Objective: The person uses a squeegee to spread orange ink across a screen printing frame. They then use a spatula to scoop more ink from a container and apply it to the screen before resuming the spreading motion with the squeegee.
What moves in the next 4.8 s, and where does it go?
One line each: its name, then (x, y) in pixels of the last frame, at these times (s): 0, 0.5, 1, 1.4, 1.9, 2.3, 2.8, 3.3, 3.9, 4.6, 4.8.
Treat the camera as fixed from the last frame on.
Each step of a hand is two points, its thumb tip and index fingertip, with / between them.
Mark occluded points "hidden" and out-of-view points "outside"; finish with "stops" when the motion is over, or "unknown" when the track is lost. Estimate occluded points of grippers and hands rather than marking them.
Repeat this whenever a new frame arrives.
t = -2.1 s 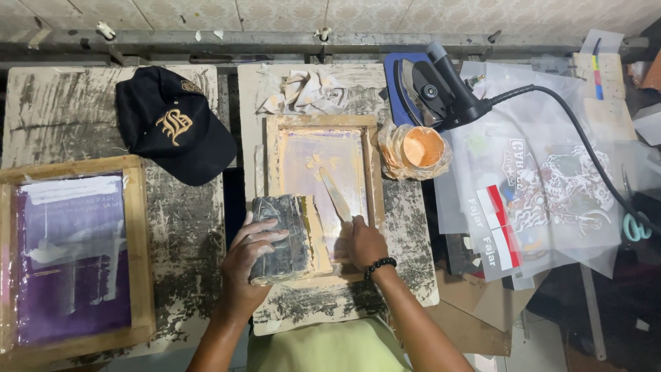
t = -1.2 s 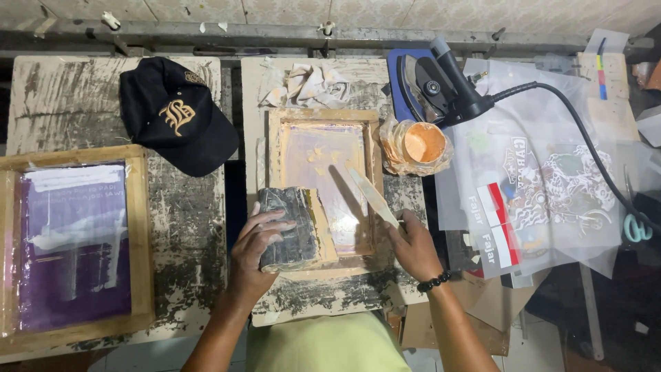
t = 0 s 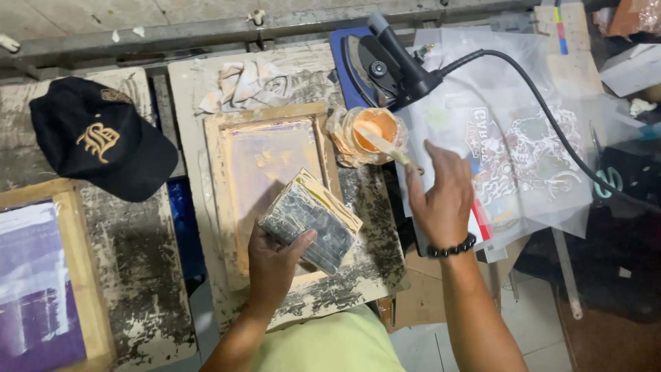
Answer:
dark metal-handled squeegee: (312, 221) (337, 208) (358, 212) (346, 220) (346, 220) (346, 223) (348, 221) (347, 225) (347, 229) (343, 231) (340, 231)
left hand: (320, 231)/(294, 216) (349, 217)/(325, 205) (247, 189)/(260, 179) (245, 174)/(265, 165) (258, 172)/(264, 175) (254, 171)/(262, 178) (239, 170)/(245, 170) (201, 193)/(209, 175) (198, 192)/(212, 182) (199, 202)/(206, 189) (194, 205)/(200, 193)
right hand: (413, 168)/(427, 145) (343, 250)/(351, 229) (367, 233)/(382, 241) (355, 241)/(365, 248) (356, 240)/(363, 242) (357, 245)/(362, 240) (359, 242)/(363, 238) (360, 245)/(373, 246) (358, 248)/(366, 248) (356, 250)/(368, 248) (354, 250)/(361, 249)

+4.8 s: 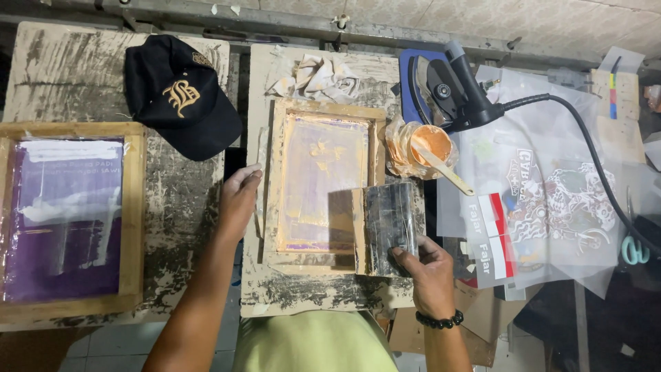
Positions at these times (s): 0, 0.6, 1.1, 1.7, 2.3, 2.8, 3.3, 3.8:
dark metal-handled squeegee: (386, 229) (387, 202) (342, 139) (324, 174) (331, 156) (329, 175) (334, 150) (325, 170)
left hand: (257, 173)/(261, 164) (276, 222)/(292, 211) (302, 235)/(303, 221) stops
right hand: (396, 250)/(403, 251) (392, 232)/(396, 223) (355, 156)/(355, 134) (343, 178)/(338, 177) (345, 162)/(346, 163) (347, 183)/(350, 187) (354, 162)/(349, 153) (345, 179)/(340, 178)

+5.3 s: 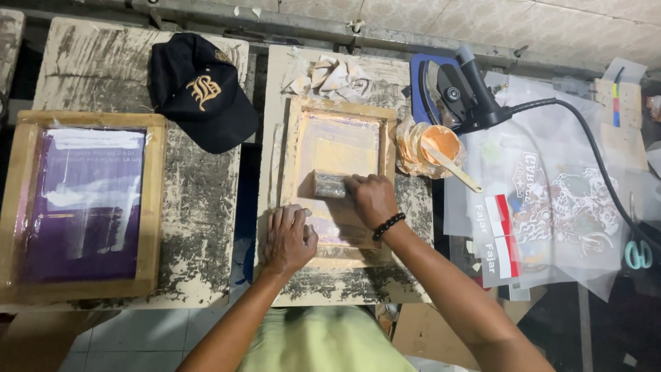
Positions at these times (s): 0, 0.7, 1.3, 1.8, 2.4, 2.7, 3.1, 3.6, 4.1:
dark metal-handled squeegee: (337, 186) (331, 186) (337, 173) (330, 184) (334, 188) (337, 132) (331, 194) (334, 188) (329, 180)
right hand: (356, 191)/(346, 185) (351, 193)/(346, 194) (359, 177)/(354, 176) (345, 192)/(342, 193) (354, 195)/(355, 198) (358, 144)/(359, 145) (354, 201)/(353, 203) (359, 197)/(355, 194) (348, 188)/(347, 190)

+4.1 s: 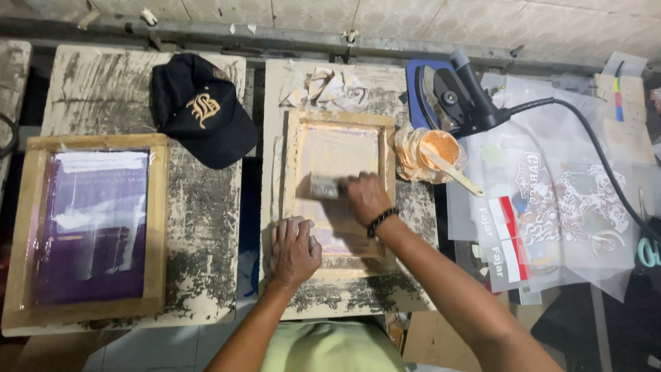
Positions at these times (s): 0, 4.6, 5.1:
dark metal-handled squeegee: (330, 188) (327, 204) (332, 165)
right hand: (350, 196)/(348, 197) (350, 208)/(347, 210) (350, 176)/(345, 176)

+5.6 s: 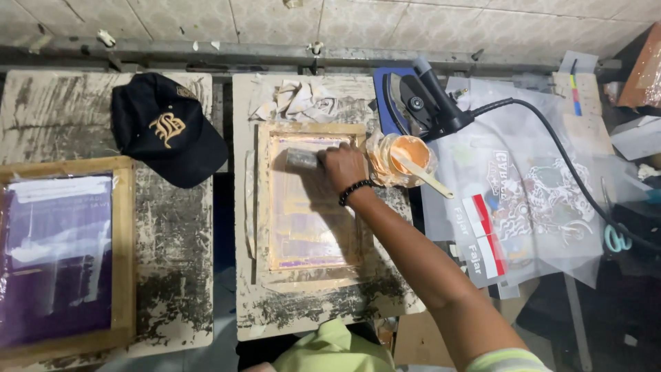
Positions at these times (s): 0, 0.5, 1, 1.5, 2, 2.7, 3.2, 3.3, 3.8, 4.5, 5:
dark metal-handled squeegee: (308, 160) (308, 212) (307, 204) (304, 173) (318, 208) (316, 228) (316, 182) (316, 171) (316, 146) (341, 186) (312, 167)
left hand: (281, 362)/(276, 354) (259, 350)/(252, 347) (274, 322)/(273, 296) (289, 247)/(288, 241) (283, 249)/(284, 242) (279, 250)/(282, 244) (279, 249)/(283, 244) (279, 248)/(284, 244) (282, 250)/(284, 245) (289, 253)/(287, 244) (292, 248)/(287, 235)
right hand: (327, 165)/(326, 169) (323, 206)/(323, 206) (326, 204)/(323, 206) (321, 179)/(321, 181) (339, 214)/(338, 213) (328, 238)/(319, 218) (329, 193)/(320, 170) (330, 182)/(321, 159) (334, 160)/(330, 146) (350, 194)/(360, 180) (330, 185)/(327, 174)

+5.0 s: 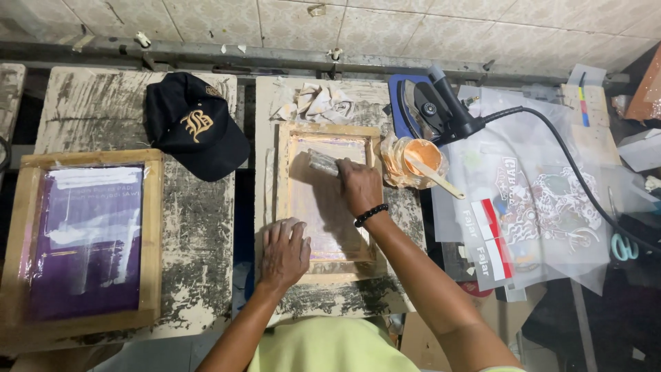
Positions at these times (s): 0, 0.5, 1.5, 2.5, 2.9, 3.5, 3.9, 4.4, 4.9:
dark metal-handled squeegee: (326, 163) (328, 168) (357, 196) (369, 178) (370, 165) (363, 193) stops
wooden printing screen with orange ink: (329, 199) (329, 199) (329, 199) (338, 195) (343, 185) (329, 200) stops
left hand: (308, 237)/(303, 225) (318, 276)/(316, 260) (317, 275)/(315, 262) (324, 257)/(322, 243) (329, 241)/(325, 227) (323, 276)/(320, 262) (320, 280)/(318, 264) (286, 275)/(274, 270) (285, 274)/(276, 267)
right hand: (344, 180)/(341, 169) (345, 176)/(340, 170) (364, 197)/(360, 193) (384, 217)/(375, 190) (384, 189)/(381, 177) (374, 231)/(369, 215) (374, 237)/(370, 219) (377, 263)/(384, 268) (379, 257)/(388, 267)

